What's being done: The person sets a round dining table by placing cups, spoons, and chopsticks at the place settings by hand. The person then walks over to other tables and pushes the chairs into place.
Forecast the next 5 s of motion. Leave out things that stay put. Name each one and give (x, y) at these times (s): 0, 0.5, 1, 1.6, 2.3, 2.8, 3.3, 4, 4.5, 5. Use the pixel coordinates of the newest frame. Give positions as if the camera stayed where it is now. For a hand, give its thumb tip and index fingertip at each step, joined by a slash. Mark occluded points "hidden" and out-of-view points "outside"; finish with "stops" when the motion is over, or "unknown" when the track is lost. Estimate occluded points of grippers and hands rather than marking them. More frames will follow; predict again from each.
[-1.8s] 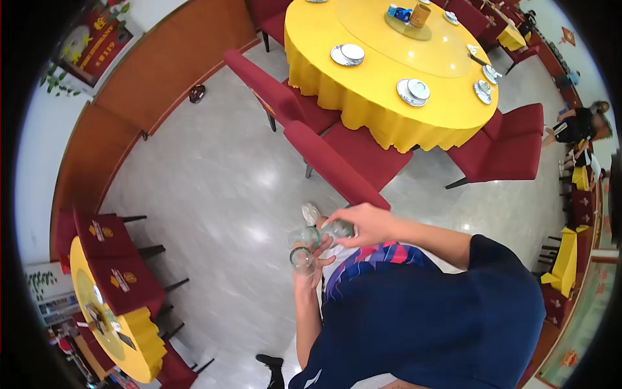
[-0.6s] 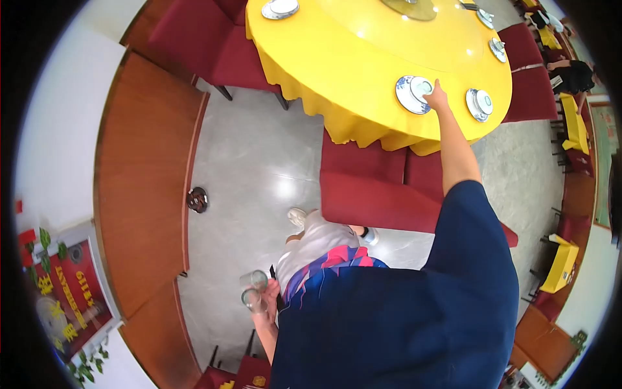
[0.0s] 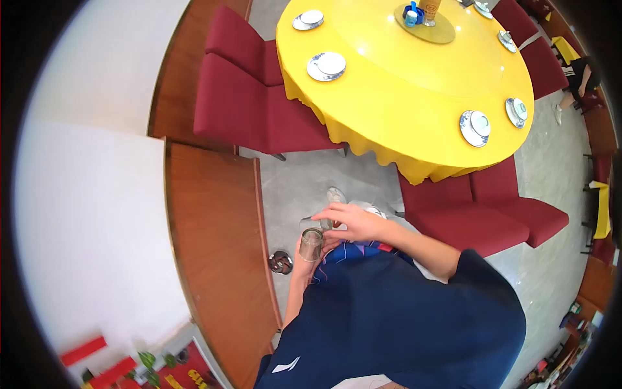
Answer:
clear glass cup: (314, 225) (324, 59) (335, 67) stops
clear glass cup: (311, 244) (241, 177) (246, 107) (317, 53) (315, 23) stops
left hand: (315, 232)/(324, 226) (233, 162)/(240, 155) (240, 93)/(247, 86) (311, 48)/(312, 50) (239, 119)/(238, 120) (258, 144)/(263, 144) (308, 198)/(313, 197) (431, 281)/(430, 283) (501, 305)/(498, 303) (539, 283)/(538, 282)
right hand: (329, 235)/(316, 219) (315, 59)/(322, 48) (326, 66)/(332, 56) (316, 40)/(320, 38) (315, 21)/(316, 11) (331, 182)/(344, 182) (353, 284)/(351, 284) (442, 315)/(441, 310) (453, 344)/(450, 343) (519, 311)/(516, 310)

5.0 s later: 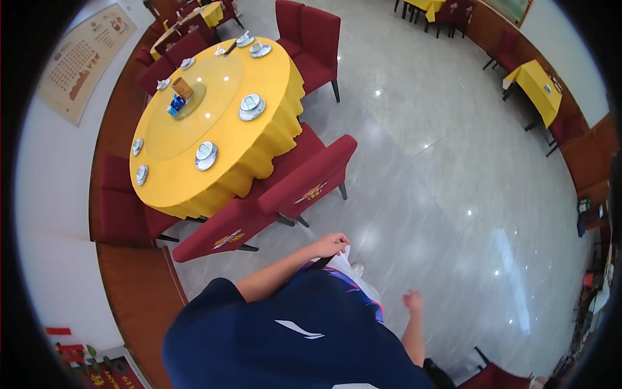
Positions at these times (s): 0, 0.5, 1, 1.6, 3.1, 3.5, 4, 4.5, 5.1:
left hand: (345, 245)/(347, 245) (391, 153)/(391, 155) (418, 77)/(417, 80) (393, 23)/(392, 25) outside outside outside/(259, 1) (242, 17)/(242, 20) (245, 16)/(246, 19)
right hand: (410, 290)/(407, 290) (451, 185)/(449, 188) (453, 109)/(451, 111) (408, 24)/(404, 25) outside outside outside (241, 10)/(241, 12) (220, 43)/(219, 47)

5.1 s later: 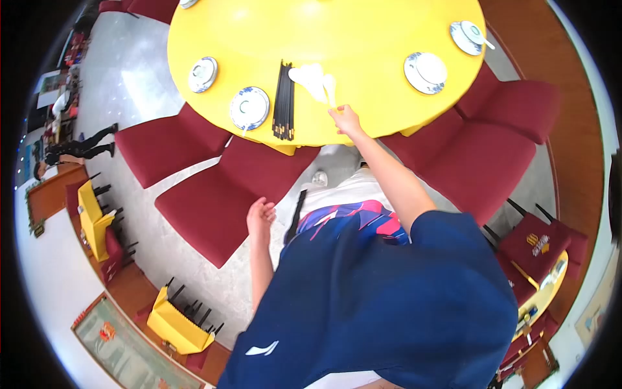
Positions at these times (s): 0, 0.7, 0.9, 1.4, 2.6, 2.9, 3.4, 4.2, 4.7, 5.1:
white ceramic spoon: (330, 89) (376, 96) (408, 107) (411, 110) (408, 101) (444, 94) (436, 76) stops
bunch of white ceramic spoons: (308, 79) (305, 74) (304, 74) (316, 70) (336, 117) (336, 126) (350, 133) (329, 233) (273, 291) (215, 295)
left hand: (261, 202)/(265, 197) (314, 78)/(286, 79) (317, 76)/(287, 74) (328, 75)/(295, 70) (341, 122)/(351, 112) (344, 132)/(345, 126) (351, 130)/(346, 125) (336, 225)/(333, 220) (278, 284)/(277, 280) (217, 288)/(219, 287)
right hand: (329, 111)/(339, 112) (381, 113)/(381, 117) (405, 122)/(406, 123) (408, 125)/(409, 127) (408, 116)/(406, 119) (441, 107)/(439, 110) (445, 83)/(449, 83) (346, 247)/(346, 239) (293, 297)/(300, 291) (232, 300)/(238, 296)

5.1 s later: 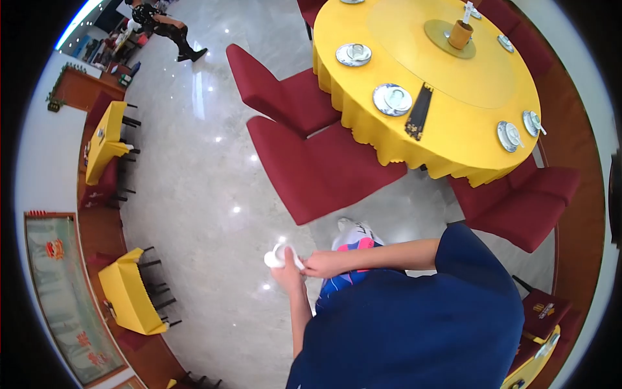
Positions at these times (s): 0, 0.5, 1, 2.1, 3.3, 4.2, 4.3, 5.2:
bunch of white ceramic spoons: (282, 257) (217, 225) (177, 173) (175, 58) outside outside outside outside
white ceramic spoon: hidden hidden hidden (198, 26) outside outside stops
left hand: (289, 249)/(287, 250) (213, 223)/(226, 225) (181, 183)/(192, 168) (177, 55)/(186, 55) outside outside outside outside
right hand: (305, 272)/(310, 272) (222, 236)/(227, 243) (174, 183)/(178, 188) (193, 37)/(191, 42) outside outside outside outside

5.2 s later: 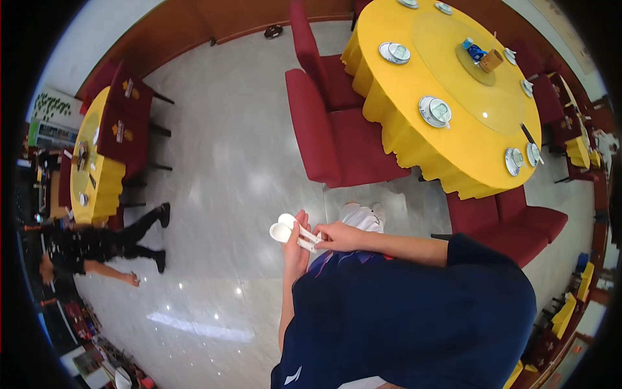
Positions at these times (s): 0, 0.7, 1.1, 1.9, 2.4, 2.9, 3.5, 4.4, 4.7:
bunch of white ceramic spoons: (291, 231) (219, 149) (213, 101) (235, 39) (251, 14) outside outside outside outside
white ceramic spoon: (296, 226) (234, 141) (223, 100) (394, 43) (405, 50) (398, 59) stops
left hand: (297, 223)/(300, 214) (233, 142)/(238, 135) (220, 95)/(227, 96) (239, 34)/(243, 40) (256, 12)/(256, 17) outside outside outside outside
right hand: (318, 247)/(318, 239) (248, 151)/(252, 154) (226, 113)/(231, 113) (387, 44)/(384, 51) (397, 50)/(397, 57) (385, 40)/(391, 51) outside outside outside

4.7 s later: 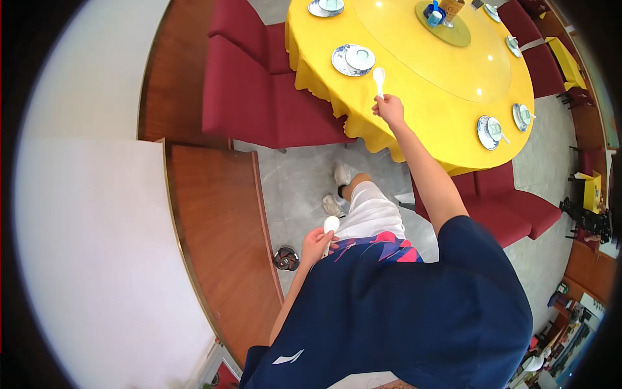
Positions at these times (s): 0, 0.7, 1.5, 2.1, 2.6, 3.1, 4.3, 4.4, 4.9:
bunch of white ceramic spoons: (330, 229) (298, 118) (324, 1) (329, 6) (330, 5) (330, 5) hidden hidden hidden
white ceramic spoon: (379, 81) (364, 64) (365, 71) (365, 71) (365, 71) (365, 71) hidden hidden hidden
left hand: (332, 231)/(332, 228) (298, 122)/(302, 121) (327, 2)/(322, 4) (331, 4)/(320, 5) (328, 75)/(326, 73) (318, 171)/(314, 172) (539, 247)/(540, 246) (543, 249)/(543, 247) (569, 232)/(574, 223)
right hand: (376, 97)/(375, 102) (359, 68)/(366, 71) (411, 158)/(411, 164) (345, 247)/(342, 255) (318, 288)/(317, 291) (371, 309)/(370, 309) (472, 315)/(469, 315) (507, 301)/(504, 300) (574, 251)/(576, 246)

